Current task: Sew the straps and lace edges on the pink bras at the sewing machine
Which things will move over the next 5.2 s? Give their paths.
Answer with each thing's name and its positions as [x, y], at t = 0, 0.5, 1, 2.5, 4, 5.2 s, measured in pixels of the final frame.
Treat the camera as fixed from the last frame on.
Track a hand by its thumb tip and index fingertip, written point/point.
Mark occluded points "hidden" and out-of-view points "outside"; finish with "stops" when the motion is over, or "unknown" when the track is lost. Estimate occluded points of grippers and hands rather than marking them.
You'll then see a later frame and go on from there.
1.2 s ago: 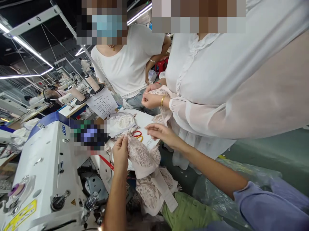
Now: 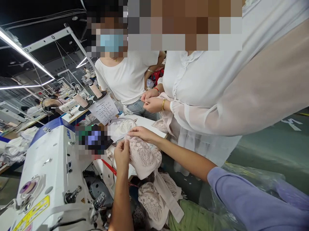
pale pink lace bra: [144, 158] [143, 156] [144, 155] [143, 155] outside outside
left hand: [128, 139]/[130, 140] [127, 138]/[128, 138] [126, 140]/[129, 142] [127, 140]/[129, 141] outside outside

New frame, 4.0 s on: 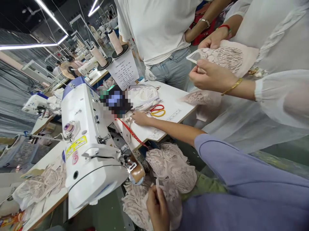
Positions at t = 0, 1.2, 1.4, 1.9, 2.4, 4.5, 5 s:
pale pink lace bra: [169, 200] [182, 215] [178, 210] [151, 179] [150, 189] [155, 193] [155, 192]
left hand: [159, 189]/[162, 192] [170, 188]/[184, 193] [170, 183]/[184, 184] [139, 182]/[137, 174] [140, 186]/[137, 174] [138, 180]/[141, 174] [138, 179]/[141, 175]

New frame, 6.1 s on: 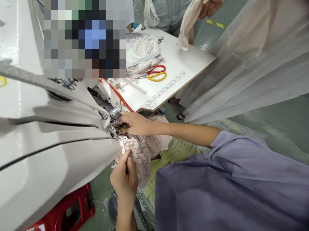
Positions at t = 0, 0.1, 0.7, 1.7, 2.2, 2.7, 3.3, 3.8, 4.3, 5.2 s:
pale pink lace bra: [141, 157] [142, 158] [143, 158] [160, 171] [176, 165] [208, 149] [181, 92] [177, 88] [176, 89] [175, 82]
left hand: [129, 158]/[129, 150] [130, 158]/[130, 150] [130, 155]/[127, 145] [149, 160]/[146, 155] [149, 153]/[151, 152] [176, 138]/[157, 121] [172, 63]/[169, 65] [166, 62]/[165, 64] [167, 64]/[165, 64] [162, 35]/[160, 44]
right hand: [120, 129]/[119, 129] [121, 128]/[120, 129] [123, 127]/[123, 128] [142, 133]/[147, 134] [157, 157]/[155, 151] [195, 125]/[190, 125] [165, 64]/[158, 60] [165, 63]/[160, 59] [164, 60]/[159, 63] [173, 42]/[167, 54]

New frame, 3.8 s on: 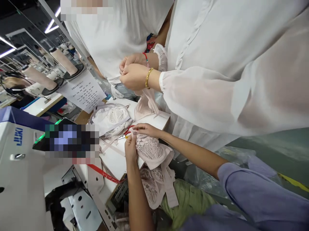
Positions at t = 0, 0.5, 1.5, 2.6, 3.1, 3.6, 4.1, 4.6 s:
pale pink lace bra: [152, 152] [151, 154] [147, 152] [150, 157] [150, 160] [152, 162] [152, 162] [150, 159]
left hand: [136, 135]/[136, 132] [136, 136]/[135, 133] [122, 131]/[124, 131] [128, 128]/[124, 122] [127, 132]/[123, 124] [127, 133]/[125, 125] stops
right hand: [135, 133]/[131, 129] [133, 132]/[131, 132] [136, 119]/[135, 126] unknown

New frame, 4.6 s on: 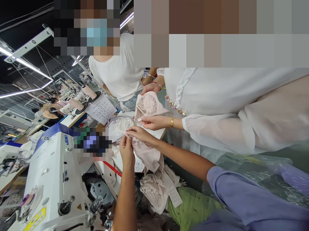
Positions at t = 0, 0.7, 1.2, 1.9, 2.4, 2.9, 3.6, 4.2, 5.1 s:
pale pink lace bra: [147, 154] [148, 155] [146, 161] [148, 159] [150, 159] [156, 152] [156, 151] [145, 174] [162, 175]
left hand: [132, 136]/[130, 131] [132, 136]/[131, 132] [132, 139]/[132, 139] [135, 141]/[135, 140] [137, 135]/[135, 132] [142, 123]/[141, 125] [141, 126]/[141, 126] [135, 144]/[134, 143] [156, 149]/[148, 145]

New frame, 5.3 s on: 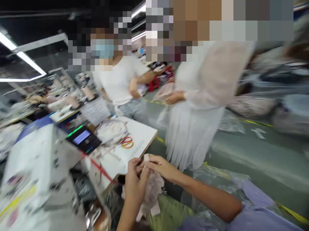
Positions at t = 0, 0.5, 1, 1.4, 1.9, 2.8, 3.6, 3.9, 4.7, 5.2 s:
pale pink lace bra: [151, 189] outside outside [116, 226] [118, 221] [119, 220] [118, 222] [115, 227] outside outside
left hand: [147, 167]/[140, 161] outside outside outside/[109, 221] outside/[108, 218] outside/[108, 218] outside/[108, 218] outside/[101, 228] outside outside
right hand: [145, 164]/[142, 169] [102, 218]/[105, 218] [99, 206]/[102, 207] [98, 206]/[100, 206] [100, 202]/[96, 205] [99, 203]/[95, 204] [100, 202]/[96, 204] [99, 203]/[95, 204] [99, 204]/[97, 204] unknown

